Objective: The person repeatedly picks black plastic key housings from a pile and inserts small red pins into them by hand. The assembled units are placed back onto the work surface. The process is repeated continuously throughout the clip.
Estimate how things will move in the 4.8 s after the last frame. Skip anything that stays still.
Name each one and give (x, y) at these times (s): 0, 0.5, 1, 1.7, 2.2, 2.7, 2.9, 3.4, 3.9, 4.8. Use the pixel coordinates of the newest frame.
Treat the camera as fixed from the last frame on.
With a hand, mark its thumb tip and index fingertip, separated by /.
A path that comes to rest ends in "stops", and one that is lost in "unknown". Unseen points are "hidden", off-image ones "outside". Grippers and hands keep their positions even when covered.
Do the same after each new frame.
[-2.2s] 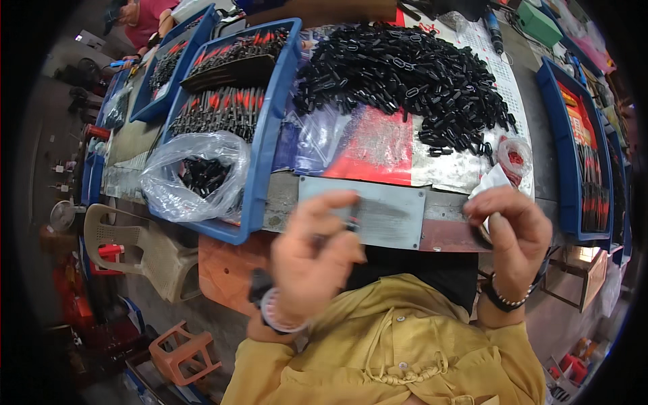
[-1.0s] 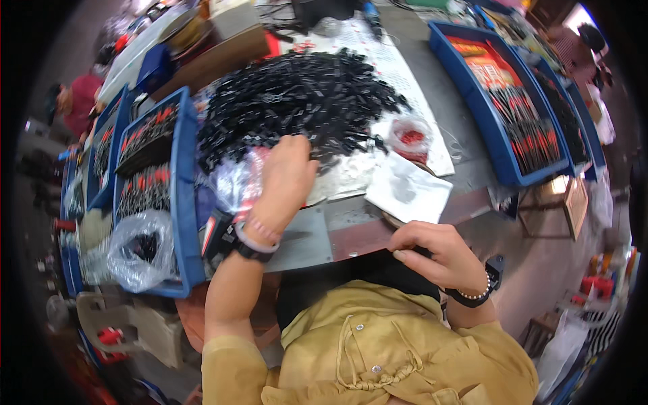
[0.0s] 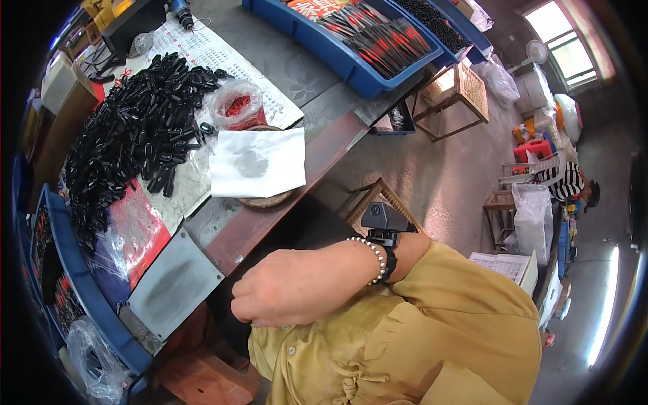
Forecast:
black plastic key housing: hidden hidden hidden hidden hidden (159, 243) (190, 257) (203, 253) (218, 261) (213, 273)
right hand: (265, 327)/(263, 311) (269, 327)/(267, 313) (250, 305)/(238, 292) (249, 108)/(249, 105) (240, 109)/(245, 107) (243, 111)/(245, 108) (241, 108)/(245, 104) (239, 89)/(237, 84) (206, 230)/(204, 233) (220, 266)/(201, 259)

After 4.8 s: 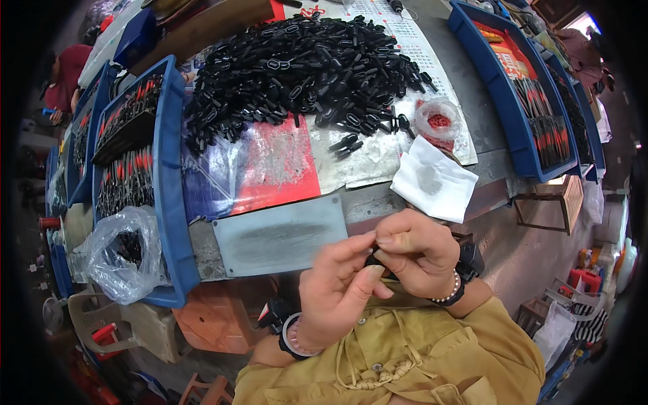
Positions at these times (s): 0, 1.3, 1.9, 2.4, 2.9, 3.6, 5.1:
black plastic key housing: (373, 257) (364, 255) (366, 262) (364, 251) (352, 231) hidden (304, 213)
black plastic key housing: (342, 143) (342, 143) (342, 143) (342, 143) (342, 143) (342, 143) (321, 209)
small red pin: hidden (365, 245) (365, 263) (363, 251) hidden hidden hidden
left hand: (373, 272)/(364, 235) (366, 274)/(349, 241) (366, 278)/(349, 255) (360, 267)/(349, 245) (335, 237)/(349, 215) (336, 135)/(334, 136) (327, 211)/(326, 194)
right hand: (381, 254)/(380, 243) (376, 261)/(375, 245) (373, 267)/(375, 260) (376, 257)/(373, 247) (434, 208)/(429, 193) (436, 123)/(433, 122) (433, 122)/(438, 118)

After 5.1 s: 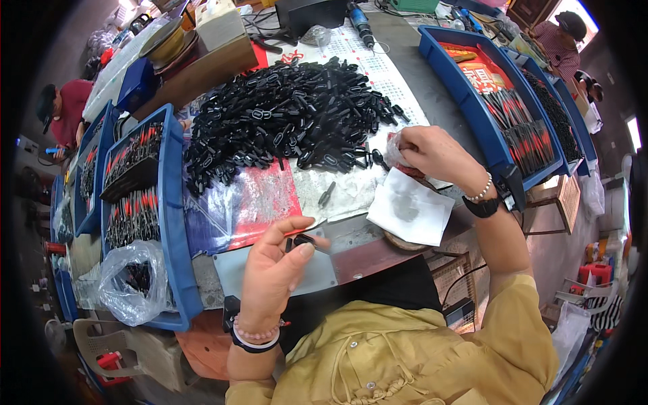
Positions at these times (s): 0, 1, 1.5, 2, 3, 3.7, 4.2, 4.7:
black plastic key housing: (289, 245) hidden hidden (338, 292) (337, 305) (326, 302) stops
black plastic key housing: (303, 241) (348, 255) (363, 269) (360, 280) (353, 289) (342, 283) (347, 287) (349, 287)
small red pin: hidden hidden hidden hidden (357, 274) (340, 272) (346, 279) (347, 288)
left hand: (307, 243)/(307, 228) (341, 263)/(344, 250) (360, 277)/(359, 265) (358, 288)/(351, 278) (361, 298)/(344, 275) (348, 295)/(331, 271) (350, 300)/(330, 276) (350, 298)/(336, 282)
right hand: (407, 151)/(412, 147) (415, 130)/(416, 133) (382, 233)/(379, 233) (368, 262)/(358, 260) (354, 285)/(357, 276) (345, 281)/(345, 271) (351, 286)/(346, 275) (359, 286)/(354, 284)

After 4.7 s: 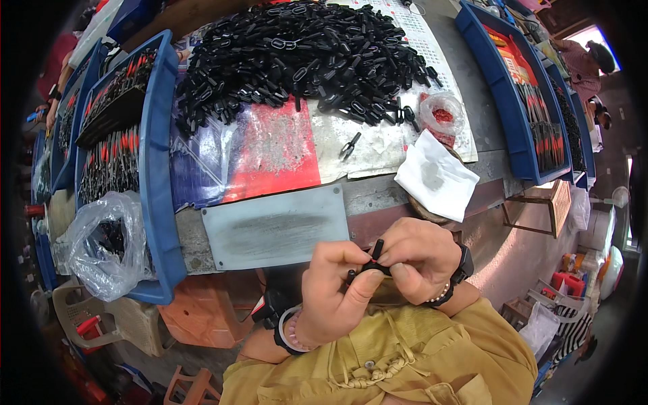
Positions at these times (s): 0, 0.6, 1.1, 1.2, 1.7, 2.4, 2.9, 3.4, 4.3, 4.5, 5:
black plastic key housing: (374, 259) (369, 241) (343, 242) hidden hidden hidden hidden hidden hidden hidden hidden
black plastic key housing: (349, 147) (349, 147) (349, 147) (349, 147) (342, 140) (362, 202) (376, 230) (378, 248) (380, 254) (379, 252) (368, 245)
small red pin: (374, 261) (369, 240) hidden hidden hidden hidden hidden hidden hidden hidden hidden
left hand: (375, 273)/(357, 251) (360, 252)/(360, 227) (315, 202)/(342, 227) (308, 179)/(327, 223) (349, 153)/(332, 139) (367, 216)/(370, 197) (382, 247)/(380, 224) (384, 263)/(375, 247) (386, 265)/(375, 253) (385, 265)/(373, 257) (375, 260)/(352, 230)
right hand: (388, 259)/(383, 257) (392, 246)/(382, 240) (443, 203)/(431, 201) (469, 191)/(457, 188) (440, 119)/(436, 116) (453, 107)/(453, 104) (401, 197)/(396, 191) (389, 218)/(379, 219) (390, 241)/(390, 231) (383, 246)/(390, 235) (372, 240)/(379, 227)

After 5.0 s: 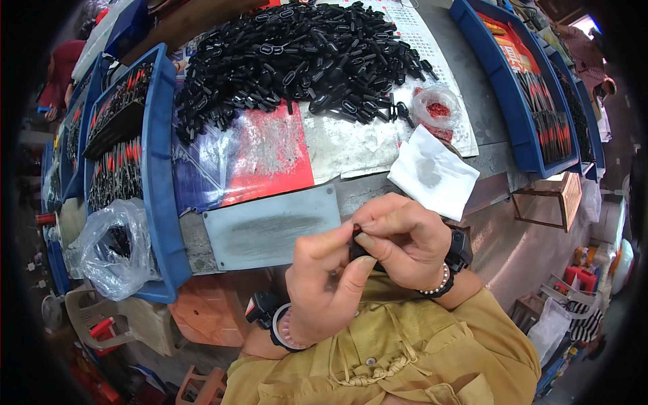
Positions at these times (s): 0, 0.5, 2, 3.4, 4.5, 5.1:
black plastic key housing: hidden hidden hidden (358, 242) (344, 234) (346, 235)
left hand: (367, 260)/(342, 230) (362, 263)/(337, 239) (334, 108)/(327, 107) (380, 257)/(375, 244) (365, 242)/(375, 231) (364, 243)/(377, 235)
right hand: (361, 240)/(365, 227) (363, 247)/(366, 234) (411, 233)/(402, 230) (447, 155)/(444, 145) (441, 107)/(440, 100) (448, 95)/(446, 100)

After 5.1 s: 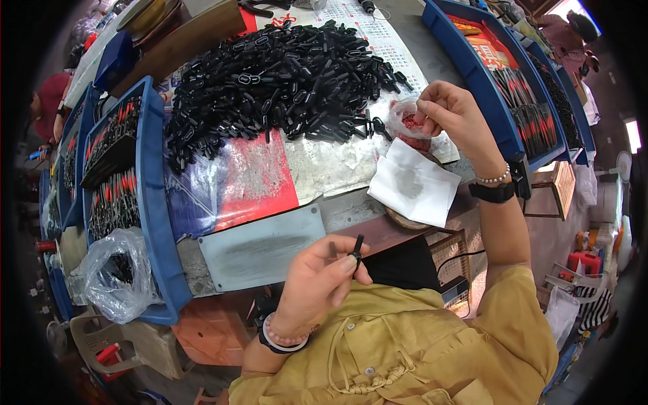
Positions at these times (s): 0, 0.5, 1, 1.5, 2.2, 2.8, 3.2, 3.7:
black plastic key housing: (355, 251) (361, 253) (360, 255) (362, 254) (360, 262) (357, 264) (324, 273) (304, 278)
small red pin: hidden hidden hidden hidden hidden (360, 252) (323, 268) (300, 281)
left hand: (349, 257)/(362, 248) (355, 259)/(368, 252) (354, 261)/(366, 253) (359, 261)/(367, 250) (358, 271)/(361, 259) (363, 279)/(350, 252) (329, 287)/(312, 270) (310, 293)/(293, 280)
right hand: (422, 104)/(421, 109) (417, 117)/(414, 113) (416, 118)/(423, 116) (407, 154)/(404, 148) (373, 250)/(364, 245) (361, 262)/(368, 251) (334, 277)/(334, 268) (314, 287)/(308, 281)

